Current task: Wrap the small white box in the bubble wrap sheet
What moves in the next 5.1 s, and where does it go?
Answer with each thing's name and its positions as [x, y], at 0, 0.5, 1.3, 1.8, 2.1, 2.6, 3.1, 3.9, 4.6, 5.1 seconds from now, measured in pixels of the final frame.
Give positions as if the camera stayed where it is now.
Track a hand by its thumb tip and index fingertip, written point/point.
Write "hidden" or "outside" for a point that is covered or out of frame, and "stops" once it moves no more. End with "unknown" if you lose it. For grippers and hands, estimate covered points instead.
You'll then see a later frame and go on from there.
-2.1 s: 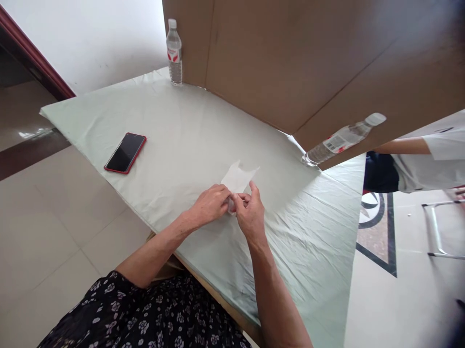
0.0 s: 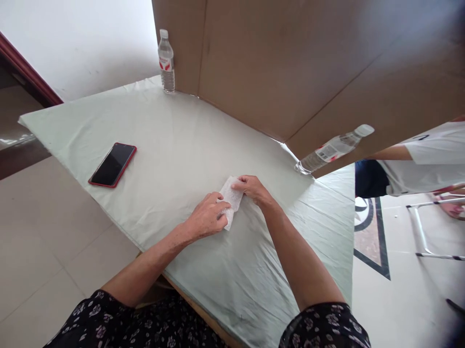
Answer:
bubble wrap sheet: [231, 199] [222, 212] [226, 211] [223, 204] [222, 206] [219, 205] [222, 202] [222, 205] stops
left hand: [220, 215]/[231, 209] [221, 212]/[219, 198] [221, 209]/[224, 206] [223, 203]/[227, 193] [224, 202]/[224, 191] [221, 193]/[219, 198] [226, 210]/[221, 188] [223, 209]/[225, 187] [222, 207]/[228, 194] [221, 206]/[228, 197]
right hand: [232, 185]/[235, 184] [229, 213]/[225, 212] [232, 212]/[224, 207] [222, 211]/[224, 187] [221, 210]/[228, 186] [222, 210]/[220, 206] [223, 206]/[228, 193] [233, 189]/[233, 181] [231, 192]/[230, 184] [225, 192]/[225, 185]

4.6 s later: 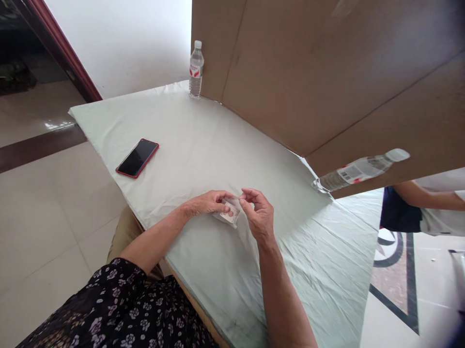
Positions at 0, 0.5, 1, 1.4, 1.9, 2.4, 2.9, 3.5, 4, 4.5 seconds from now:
left hand: [231, 212]/[238, 200] [230, 210]/[238, 203] [230, 201]/[234, 201] [231, 199]/[236, 199] [222, 203]/[230, 189] [217, 212]/[220, 188] [219, 211]/[219, 186] [225, 209]/[220, 196] [225, 210]/[225, 198] [219, 206]/[224, 197]
right hand: [242, 198]/[242, 191] [236, 197]/[236, 191] [231, 209]/[223, 204] [226, 219]/[238, 192] [228, 218]/[237, 193] [225, 218]/[240, 194] [228, 222]/[245, 198] [229, 221]/[237, 203] stops

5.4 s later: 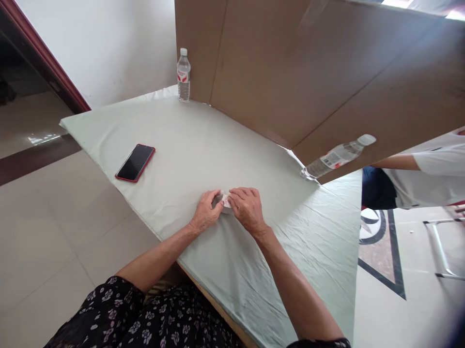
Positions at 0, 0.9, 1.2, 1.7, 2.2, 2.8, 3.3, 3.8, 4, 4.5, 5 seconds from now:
small white box with red logo: [227, 203] [223, 216] [221, 215] [225, 217] [230, 212] [230, 212] [253, 213] [286, 234] stops
bubble wrap sheet: [226, 203] [232, 201] [231, 199] [238, 203] [233, 200] [230, 210] stops
left hand: [221, 202]/[222, 192] [224, 196]/[227, 196] [219, 194]/[227, 194] [220, 203]/[219, 204] [205, 192]/[208, 186] [216, 207]/[221, 203] [215, 222]/[225, 199] [217, 220]/[222, 198] [219, 219]/[222, 197] [209, 227]/[210, 200] [225, 221]/[226, 197]
right hand: [230, 196]/[228, 198] [250, 169]/[245, 170] [232, 201]/[237, 204] [251, 204]/[250, 211] [254, 202]/[256, 195] [233, 248]/[227, 243] [250, 221]/[254, 207] [241, 229]/[247, 213] [231, 228]/[237, 210] [230, 232]/[241, 210] [239, 225]/[248, 208]

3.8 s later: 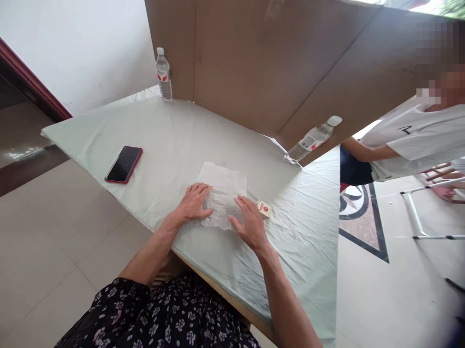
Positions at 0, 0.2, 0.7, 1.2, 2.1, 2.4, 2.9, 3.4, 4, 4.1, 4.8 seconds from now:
small white box with red logo: [264, 210] [264, 210] [264, 210] [264, 210] [264, 210] [264, 210] [264, 210] [266, 210] [218, 197] [218, 198] [225, 201]
left hand: [210, 210]/[213, 189] [211, 208]/[212, 188] [203, 217]/[201, 193] [217, 210]/[217, 188] [209, 207]/[211, 192] [214, 193]/[214, 176] [203, 216]/[206, 197] [199, 212]/[201, 200] [199, 214]/[202, 201] [199, 218]/[203, 203] [206, 210]/[209, 211]
right hand: [232, 215]/[236, 200] [223, 216]/[228, 199] [224, 219]/[232, 199] [230, 212]/[237, 196] [224, 216]/[230, 199] [224, 199]/[230, 183] [233, 219]/[232, 205] [260, 210]/[260, 197] [220, 202]/[216, 189] [220, 202]/[216, 189] [220, 216]/[224, 196]

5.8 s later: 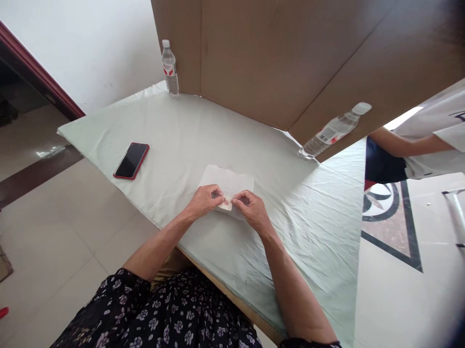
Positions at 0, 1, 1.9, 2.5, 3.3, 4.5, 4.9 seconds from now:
small white box with red logo: [226, 204] hidden hidden [225, 210] [215, 206] hidden [220, 209]
left hand: [223, 199]/[223, 200] [202, 195]/[193, 188] [207, 197]/[203, 200] [218, 197]/[219, 198] [218, 197]/[219, 198] [226, 208]/[228, 209] [224, 210]/[229, 192]
right hand: [235, 199]/[236, 200] [223, 207]/[219, 200] [225, 204]/[221, 202] [222, 213]/[220, 200] [225, 211]/[220, 202] [236, 199]/[247, 185] [232, 204]/[236, 186]

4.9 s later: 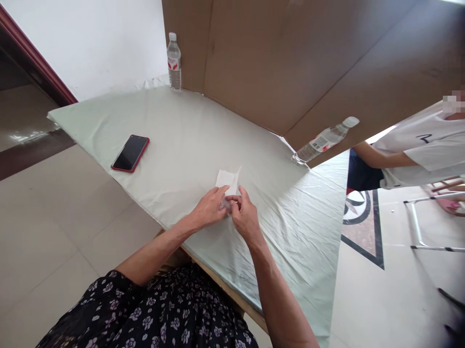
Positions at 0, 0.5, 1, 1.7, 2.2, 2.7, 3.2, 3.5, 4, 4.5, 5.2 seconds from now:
small white box with red logo: [227, 205] hidden hidden hidden [222, 211] [227, 201] [225, 197] [225, 198] [225, 197] [221, 194] [220, 189]
bubble wrap sheet: [229, 187] [228, 190] [227, 190] [230, 190] [222, 210] [227, 200] [225, 191] [225, 191] [225, 192] [220, 192] [220, 188]
left hand: [223, 207]/[228, 190] [225, 205]/[225, 204] [226, 205]/[230, 203] [223, 204]/[227, 192] [216, 209]/[223, 202] [220, 201]/[223, 198] [223, 195]/[226, 181] [223, 194]/[219, 175] [222, 193]/[221, 176] [222, 188]/[221, 179] [220, 186]/[222, 177]
right hand: [231, 201]/[235, 185] [240, 196]/[241, 180] [237, 187]/[237, 177] [230, 181]/[231, 184] [229, 216]/[222, 207] [232, 200]/[225, 196] [225, 191]/[228, 178] [233, 181]/[231, 175] [227, 175]/[226, 170] [226, 189]/[219, 186] [225, 195]/[217, 189]

